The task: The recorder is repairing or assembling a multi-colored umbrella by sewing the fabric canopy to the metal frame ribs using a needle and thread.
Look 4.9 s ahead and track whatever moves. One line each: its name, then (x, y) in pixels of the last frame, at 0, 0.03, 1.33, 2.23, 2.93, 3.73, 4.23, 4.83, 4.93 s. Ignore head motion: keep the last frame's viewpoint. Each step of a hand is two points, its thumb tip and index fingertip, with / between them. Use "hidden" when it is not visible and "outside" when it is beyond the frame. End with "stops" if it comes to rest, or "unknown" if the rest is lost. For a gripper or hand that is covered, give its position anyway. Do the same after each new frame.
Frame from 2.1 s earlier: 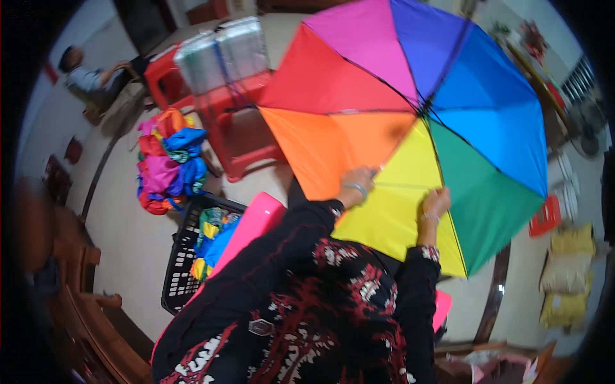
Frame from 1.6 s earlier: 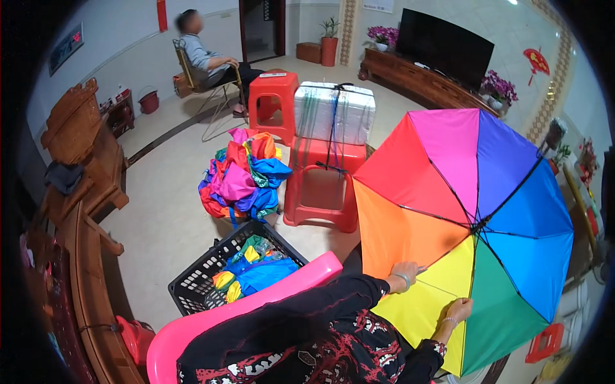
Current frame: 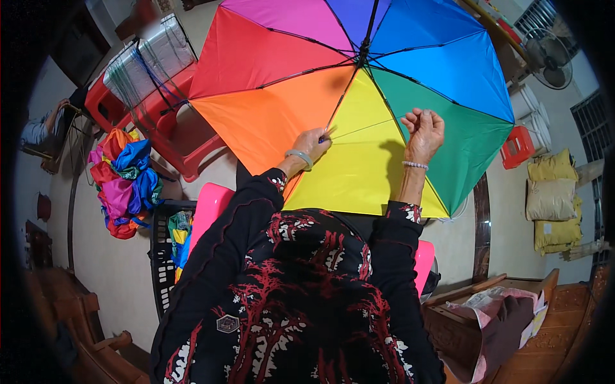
small blue thread snips: (326, 135) (324, 135) (304, 124) (315, 121) (313, 129) (306, 124) stops
needle with thread: (407, 116) (405, 116) (322, 136) (325, 145) (381, 88) (319, 129) (319, 138) (369, 120) (371, 122)
left hand: (330, 142)/(324, 141) (328, 140)/(323, 140) (316, 125)/(312, 131) (321, 126)/(318, 129) (323, 130)/(317, 136) (318, 127)/(314, 134) (318, 128)/(313, 135) (316, 132)/(310, 137) (316, 132)/(309, 137)
right hand: (425, 112)/(425, 112) (422, 112)/(423, 111) (323, 146)/(321, 144) (326, 147)/(326, 148) (384, 80)/(380, 81) (317, 144)/(317, 139) (322, 137)/(324, 135) (383, 117)/(383, 115) (387, 118)/(386, 117)

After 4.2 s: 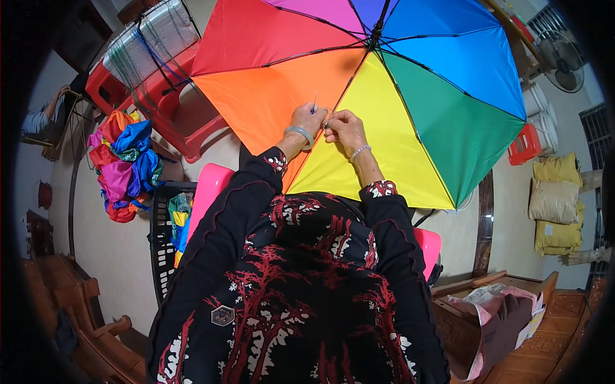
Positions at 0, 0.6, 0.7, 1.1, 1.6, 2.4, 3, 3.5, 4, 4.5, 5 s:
small blue thread snips: (313, 108) (315, 108) (316, 108) (318, 111) (324, 117) (331, 120) (330, 119) (323, 115) (318, 110) (325, 119) (319, 112)
needle with thread: (328, 121) (380, 106) (382, 107) (391, 114) (392, 109) (395, 115) (386, 125) (341, 125) (330, 120) stops
left hand: (327, 111)/(321, 117) (325, 115)/(318, 120) (324, 115)/(317, 120) (325, 116)/(319, 122) (325, 124)/(321, 120) (326, 124)/(322, 120) (328, 126)/(323, 121) (328, 118)/(323, 115) (317, 115)/(316, 118) (319, 134)/(315, 127) (312, 126)/(305, 121)
right hand: (330, 120)/(332, 118) (395, 103)/(394, 101) (398, 104)/(397, 103) (406, 112)/(406, 112) (408, 108)/(409, 108) (414, 113)/(414, 113) (402, 111)/(402, 110) (345, 124)/(348, 123) (333, 126)/(335, 124) stops

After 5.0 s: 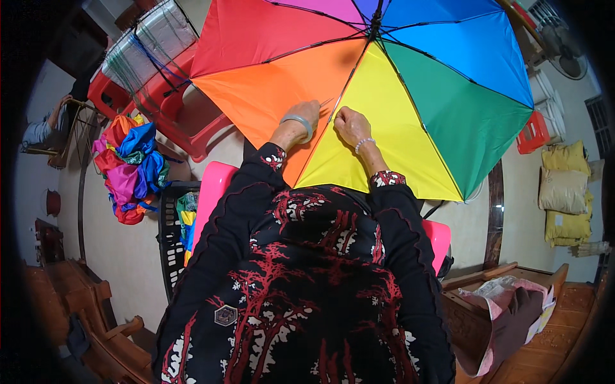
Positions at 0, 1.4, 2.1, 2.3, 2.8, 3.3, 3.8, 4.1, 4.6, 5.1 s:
small blue thread snips: (323, 105) (326, 123) (299, 91) (284, 80) (297, 77) (334, 105) (343, 115) stops
needle with thread: (336, 115) (336, 116) (333, 103) (340, 103) (356, 128) (471, 111) (411, 83) (300, 286) hidden hidden
left hand: (317, 120)/(309, 115) (321, 127)/(314, 127) (287, 100)/(280, 94) (275, 90)/(269, 84) (287, 82)/(282, 81) (336, 112)/(326, 111) (338, 121)/(331, 118) (334, 121)/(328, 118) unknown
right hand: (340, 117)/(340, 119) (340, 115)/(342, 117) (341, 111)/(343, 112) (349, 106)/(352, 104) (373, 123)/(368, 123) (494, 106)/(494, 104) (415, 87)/(410, 81) outside outside outside

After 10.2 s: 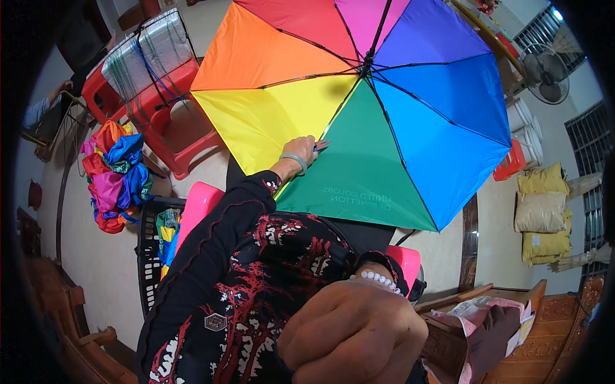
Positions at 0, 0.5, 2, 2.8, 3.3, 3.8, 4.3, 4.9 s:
small blue thread snips: (320, 146) (320, 147) (308, 125) (300, 122) (311, 133) (318, 144) stops
needle with thread: hidden hidden (320, 126) (326, 140) (427, 109) (360, 141) stops
left hand: (314, 152)/(309, 147) (315, 153)/(308, 148) (313, 127)/(315, 132) (315, 122)/(313, 132) (315, 139)/(306, 140) (314, 152)/(306, 148) stops
right hand: outside outside (325, 116)/(323, 115) (335, 127)/(333, 132) (453, 104)/(454, 103) (368, 135)/(367, 135) unknown

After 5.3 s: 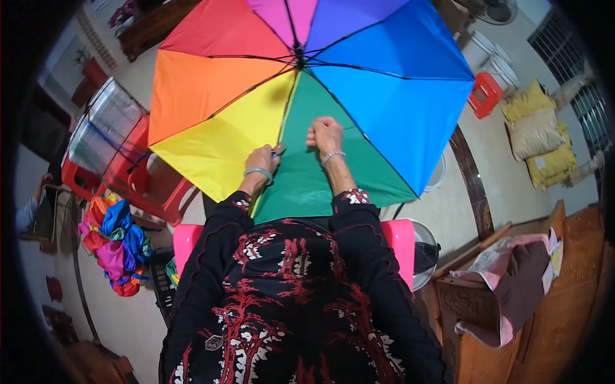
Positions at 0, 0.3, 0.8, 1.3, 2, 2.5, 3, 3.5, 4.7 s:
small blue thread snips: (277, 151) (270, 144) (266, 133) (250, 92) (280, 105) (274, 102) (280, 123) (276, 157) (267, 134)
needle with thread: (312, 126) (348, 59) (387, 80) (380, 64) (384, 51) (434, 49) (501, 86) (512, 111) (332, 193)
left hand: (278, 157)/(270, 155) (268, 150)/(261, 150) (261, 142)/(256, 141) (245, 102)/(248, 105) (287, 109)/(278, 110) (283, 106)/(276, 105) (290, 135)/(288, 132) (285, 165)/(285, 156) (270, 150)/(273, 137)
right hand: (314, 119)/(312, 120) (362, 47)/(360, 44) (418, 58)/(413, 52) (404, 43)/(400, 41) (398, 38)/(396, 39) (449, 37)/(447, 38) (531, 85)/(532, 86) (538, 112)/(539, 113) (273, 214)/(276, 212)

